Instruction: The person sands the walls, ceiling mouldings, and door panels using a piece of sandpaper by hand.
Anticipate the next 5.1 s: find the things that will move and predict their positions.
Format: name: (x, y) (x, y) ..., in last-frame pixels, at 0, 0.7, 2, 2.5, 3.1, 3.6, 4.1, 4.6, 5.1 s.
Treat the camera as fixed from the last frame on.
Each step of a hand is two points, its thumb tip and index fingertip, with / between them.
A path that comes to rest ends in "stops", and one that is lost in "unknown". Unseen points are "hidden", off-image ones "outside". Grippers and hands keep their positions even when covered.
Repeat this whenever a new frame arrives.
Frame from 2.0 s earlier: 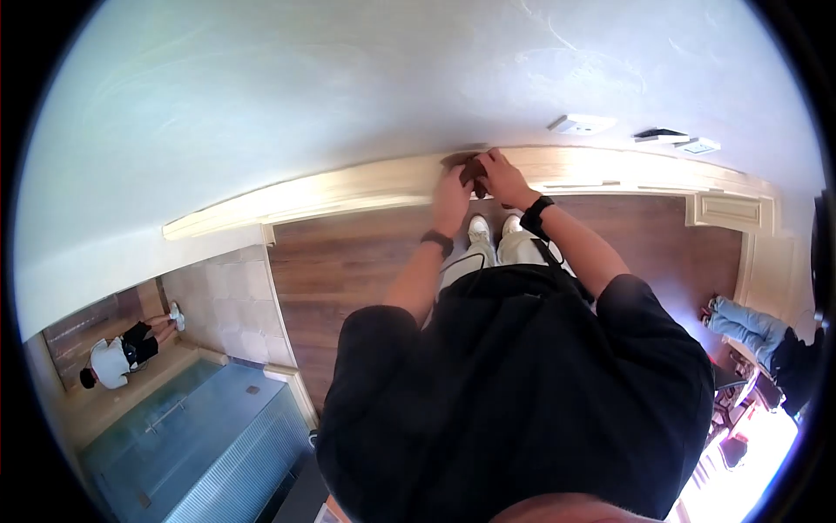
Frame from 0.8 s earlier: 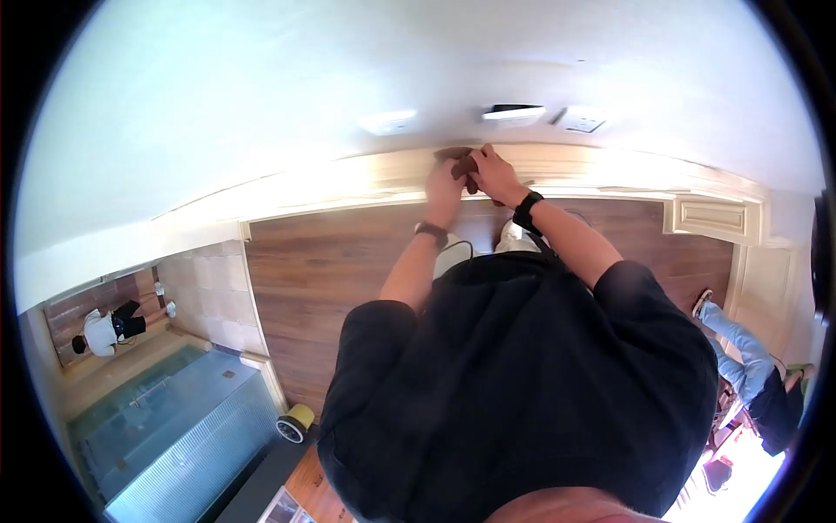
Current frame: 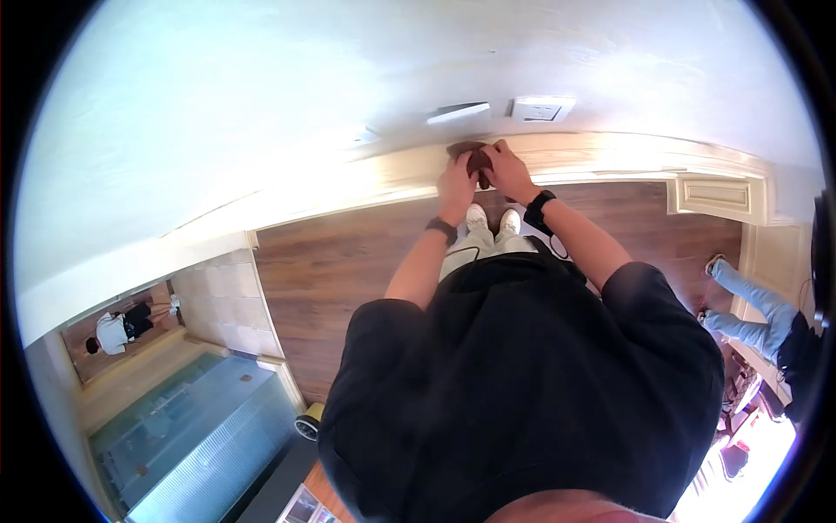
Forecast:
brown folded sanding cloth: (475, 160) (521, 152) (620, 148) (655, 149) (650, 158) (690, 117) (700, 92) (649, 86) (685, 101)
left hand: (475, 172)/(470, 155) (513, 162)/(513, 147) (613, 156)/(611, 144) (650, 158)/(647, 145) (643, 170)/(641, 151) (678, 127)/(680, 106) (684, 97)/(697, 74) (640, 97)/(645, 64) (676, 109)/(692, 90)
right hand: (487, 169)/(484, 150) (522, 163)/(524, 144) (626, 157)/(626, 141) (658, 158)/(659, 145) (657, 169)/(655, 151) (694, 131)/(704, 108) (699, 113)/(716, 85) (651, 109)/(666, 77) (679, 114)/(697, 95)

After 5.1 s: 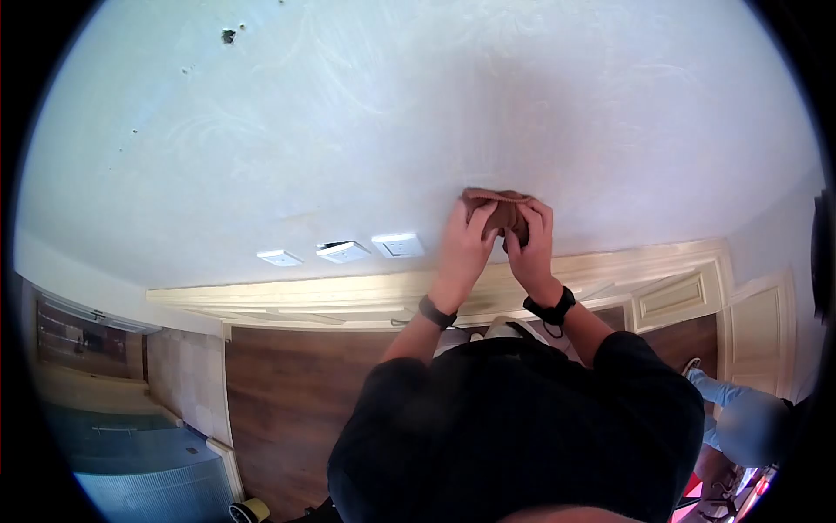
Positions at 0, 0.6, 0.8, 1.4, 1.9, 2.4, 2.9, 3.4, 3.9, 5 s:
brown folded sanding cloth: (502, 213) (447, 218) (435, 222) (500, 203) (431, 144) (552, 144) (656, 105) (607, 175) (559, 252) (568, 267)
left hand: (492, 224)/(492, 200) (441, 231)/(431, 210) (432, 235)/(424, 215) (488, 213)/(489, 191) (417, 163)/(406, 133) (540, 154)/(544, 126) (640, 115)/(655, 85) (591, 185)/(597, 167) (551, 262)/(544, 250) (570, 283)/(561, 269)
right hand: (510, 228)/(516, 202) (466, 233)/(460, 204) (455, 236)/(451, 209) (506, 221)/(515, 194) (454, 164)/(454, 121) (559, 165)/(574, 131) (651, 126)/(675, 95) (613, 187)/(626, 165) (568, 265)/(567, 244) (578, 273)/(573, 263)

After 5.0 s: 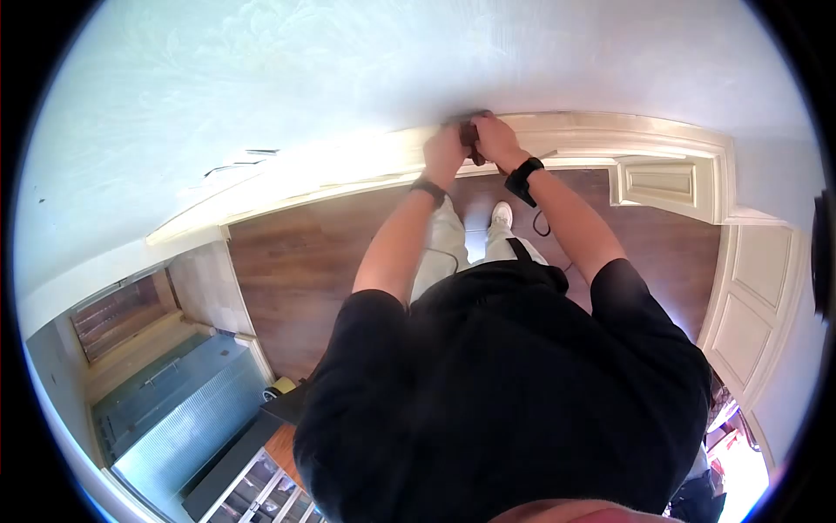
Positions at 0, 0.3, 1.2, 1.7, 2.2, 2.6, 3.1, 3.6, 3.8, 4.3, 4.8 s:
brown folded sanding cloth: (469, 133) (468, 136) (359, 157) (366, 165) (413, 169) (392, 175) (455, 166) (417, 169) (446, 164) (435, 166) (473, 163)
left hand: (474, 153)/(462, 134) (467, 149)/(462, 135) (364, 168)/(355, 158) (368, 173)/(362, 168) (406, 174)/(404, 171) (391, 178)/(385, 174) (445, 172)/(445, 168) (412, 170)/(410, 167) (437, 168)/(438, 165) (429, 174)/(429, 167) (465, 170)/(467, 164)
right hand: (482, 140)/(475, 128) (478, 142)/(471, 127) (365, 168)/(360, 147) (375, 173)/(373, 165) (419, 176)/(420, 170) (401, 181)/(399, 174) (454, 166)/(460, 164) (421, 170)/(423, 165) (448, 165)/(451, 160) (437, 167)/(440, 163) (479, 165)/(479, 159)

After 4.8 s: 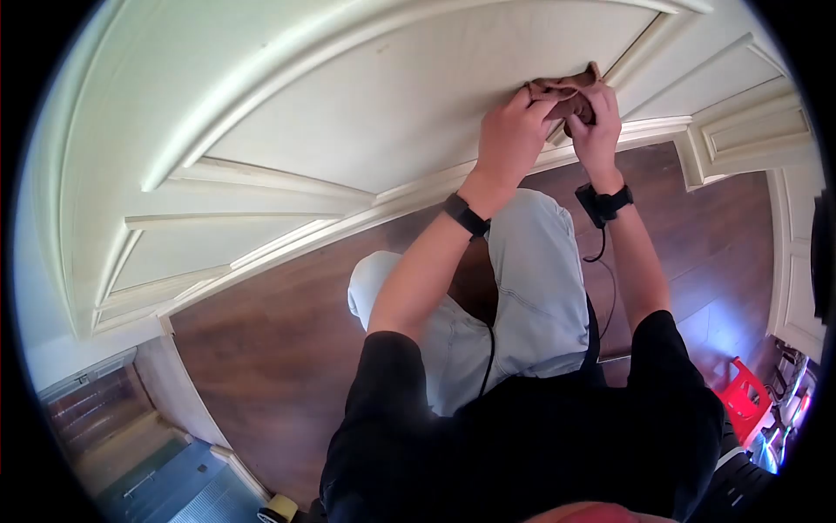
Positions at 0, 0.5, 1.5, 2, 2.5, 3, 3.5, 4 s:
brown folded sanding cloth: (568, 98) (506, 149) (515, 156) (537, 155) (451, 178) (394, 198) (328, 188) (322, 121)
left hand: (553, 117)/(557, 97) (492, 162)/(495, 155) (501, 166)/(503, 161) (519, 161)/(520, 156) (439, 198)/(440, 182) (381, 209)/(381, 197) (309, 205)/(301, 185) (283, 141)/(270, 108)
right hand: (573, 107)/(579, 86) (513, 159)/(513, 144) (525, 166)/(522, 154) (541, 164)/(538, 151) (463, 185)/(461, 175) (402, 201)/(403, 194) (339, 193)/(323, 173) (349, 131)/(344, 94)

